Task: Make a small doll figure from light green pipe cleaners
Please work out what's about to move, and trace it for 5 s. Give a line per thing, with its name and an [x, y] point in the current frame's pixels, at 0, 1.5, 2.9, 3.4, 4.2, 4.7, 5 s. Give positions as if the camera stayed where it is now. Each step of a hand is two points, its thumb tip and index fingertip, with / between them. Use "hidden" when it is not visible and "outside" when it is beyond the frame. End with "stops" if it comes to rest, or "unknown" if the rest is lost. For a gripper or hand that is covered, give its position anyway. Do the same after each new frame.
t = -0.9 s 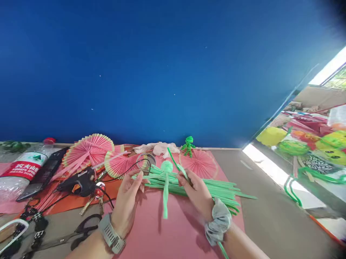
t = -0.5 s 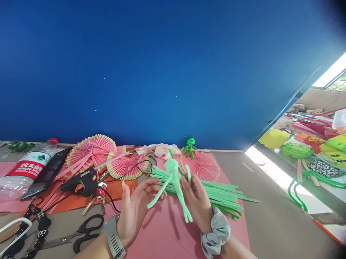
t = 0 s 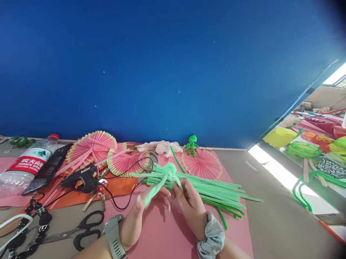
light green pipe cleaner doll: [169, 176] [159, 182] [159, 184] [161, 189] [165, 186] [160, 182] [160, 181]
single light green pipe cleaner: [179, 183] [170, 197] [164, 194] [205, 234] [179, 203] [167, 190] [167, 189]
right hand: [176, 186]/[175, 192] [172, 200]/[168, 201] [167, 196]/[169, 205] [165, 196]/[167, 207] [175, 197]/[174, 203] [174, 190]/[177, 200] [174, 190]/[177, 198]

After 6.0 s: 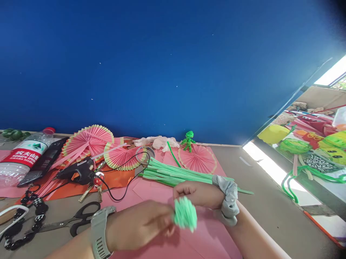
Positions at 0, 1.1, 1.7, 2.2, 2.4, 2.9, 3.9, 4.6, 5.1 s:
light green pipe cleaner doll: [183, 214] [154, 172] [181, 216] [158, 175] [157, 174] [154, 172] [160, 175] [156, 173] [177, 215]
single light green pipe cleaner: hidden [155, 186] [158, 184] [160, 182] [161, 181] [159, 181] [158, 185] [159, 188] [176, 196]
left hand: [171, 212]/[172, 233] [151, 177]/[155, 187] [171, 218]/[166, 229] unknown

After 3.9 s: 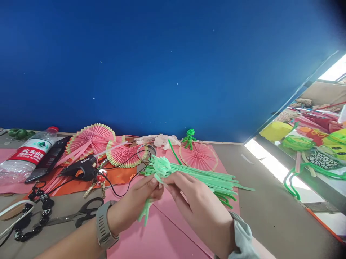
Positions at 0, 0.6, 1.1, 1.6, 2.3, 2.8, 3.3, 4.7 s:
light green pipe cleaner doll: [161, 171] [157, 169] [178, 210] [163, 168] [160, 166] [182, 205] [179, 200] [165, 172]
single light green pipe cleaner: [159, 181] [160, 184] [177, 192] [159, 178] [161, 179] [172, 190] [173, 190] [162, 187]
left hand: [155, 174]/[157, 193] [150, 174]/[148, 196] [160, 211]/[164, 216] [161, 179]/[167, 188] [153, 168]/[158, 180] [172, 204]/[175, 207] [171, 201]/[163, 206] [155, 174]/[154, 196]
right hand: [172, 187]/[166, 191] [169, 184]/[172, 190] [173, 193]/[175, 199] [172, 187]/[163, 189] [172, 183]/[168, 189] [173, 183]/[178, 193] [178, 181]/[181, 189] [177, 194]/[171, 198]

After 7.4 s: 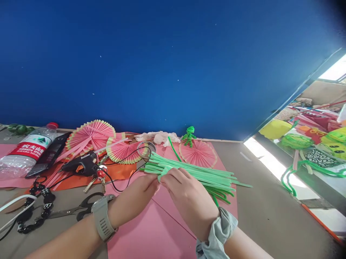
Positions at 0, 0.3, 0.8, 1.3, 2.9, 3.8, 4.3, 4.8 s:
light green pipe cleaner doll: [164, 173] [167, 169] [158, 163] [180, 214] [172, 193] [160, 188] [166, 167] [158, 162]
left hand: [158, 183]/[158, 193] [159, 170]/[153, 185] [149, 165]/[144, 189] [168, 211]/[164, 229] [172, 195]/[172, 202] [162, 189]/[158, 200] [158, 172]/[153, 188] [151, 168]/[146, 190]
right hand: [170, 183]/[163, 187] [170, 182]/[161, 179] [168, 178]/[166, 181] [170, 197]/[170, 202] [171, 183]/[169, 186] [168, 186]/[166, 193] [167, 187]/[162, 190] [167, 178]/[166, 182]

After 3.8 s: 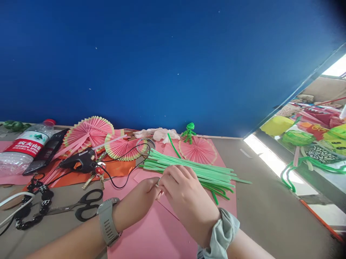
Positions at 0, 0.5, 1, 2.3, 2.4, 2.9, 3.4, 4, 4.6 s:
light green pipe cleaner doll: [159, 185] [165, 163] [157, 158] [182, 202] [180, 199] [172, 185] [162, 174] [161, 162] [182, 186]
single light green pipe cleaner: hidden hidden [159, 175] [170, 185] [169, 183] hidden hidden hidden hidden
left hand: [161, 186]/[157, 196] [157, 168]/[151, 185] [149, 165]/[144, 187] [174, 197]/[170, 201] [173, 195]/[169, 199] [166, 185]/[162, 194] [160, 177]/[157, 189] [154, 164]/[148, 183] [168, 182]/[171, 188]
right hand: [167, 183]/[165, 190] [166, 184]/[161, 186] [166, 174]/[165, 178] [168, 180]/[172, 186] [167, 178]/[171, 184] [172, 178]/[170, 185] [170, 178]/[162, 180] [169, 177]/[162, 178] unknown

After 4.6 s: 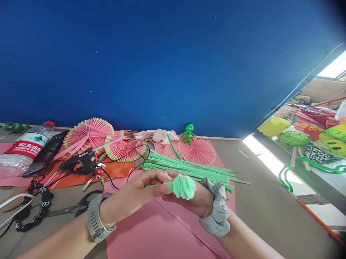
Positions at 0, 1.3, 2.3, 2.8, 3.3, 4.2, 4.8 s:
light green pipe cleaner doll: [181, 187] [176, 194] [175, 187] [168, 188] [159, 187] [157, 190] [162, 154]
left hand: [168, 183]/[170, 189] [169, 189]/[168, 200] [162, 183]/[160, 192] [162, 185]/[160, 195] [159, 180]/[155, 192] [161, 187]/[150, 194] [156, 169]/[154, 184]

